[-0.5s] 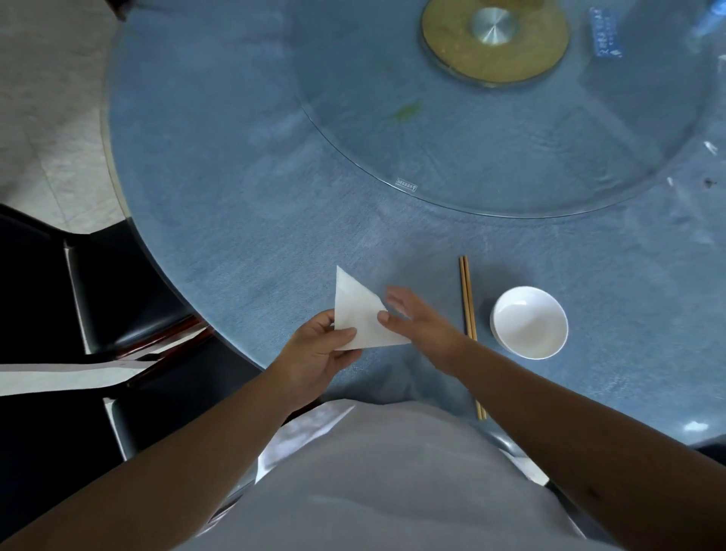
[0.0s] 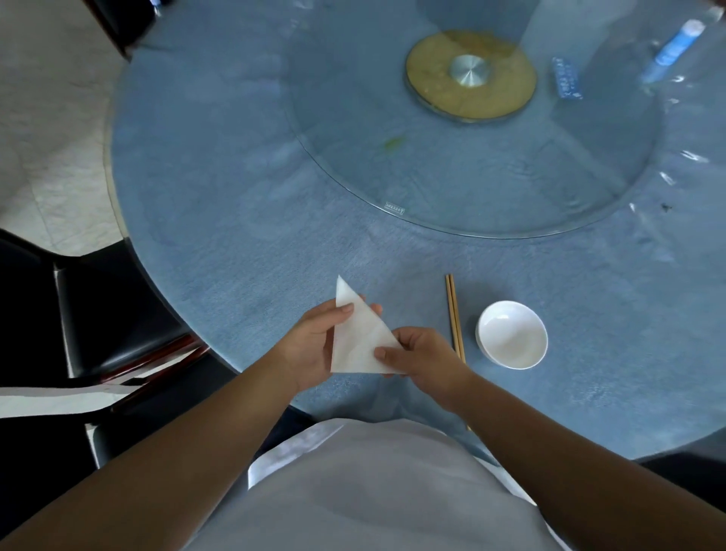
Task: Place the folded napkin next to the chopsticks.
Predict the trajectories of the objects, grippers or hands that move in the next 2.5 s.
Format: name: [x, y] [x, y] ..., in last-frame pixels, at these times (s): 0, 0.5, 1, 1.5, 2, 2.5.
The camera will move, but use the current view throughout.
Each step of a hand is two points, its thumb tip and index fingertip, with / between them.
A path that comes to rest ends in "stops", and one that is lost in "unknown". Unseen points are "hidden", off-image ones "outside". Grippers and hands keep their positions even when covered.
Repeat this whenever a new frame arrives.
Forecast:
white folded triangular napkin: [361, 337] [368, 337] [381, 331] [415, 355] [424, 348] [425, 346]
left hand: [358, 311]/[369, 302] [370, 287]/[380, 287] [375, 281]/[383, 286] [424, 312]/[427, 315] [431, 302]/[431, 311] [436, 298]/[426, 307]
right hand: [375, 352]/[378, 358] [406, 359]/[403, 368] [422, 371]/[418, 383] [436, 402]/[431, 422] [444, 390]/[436, 407] [435, 392]/[435, 417]

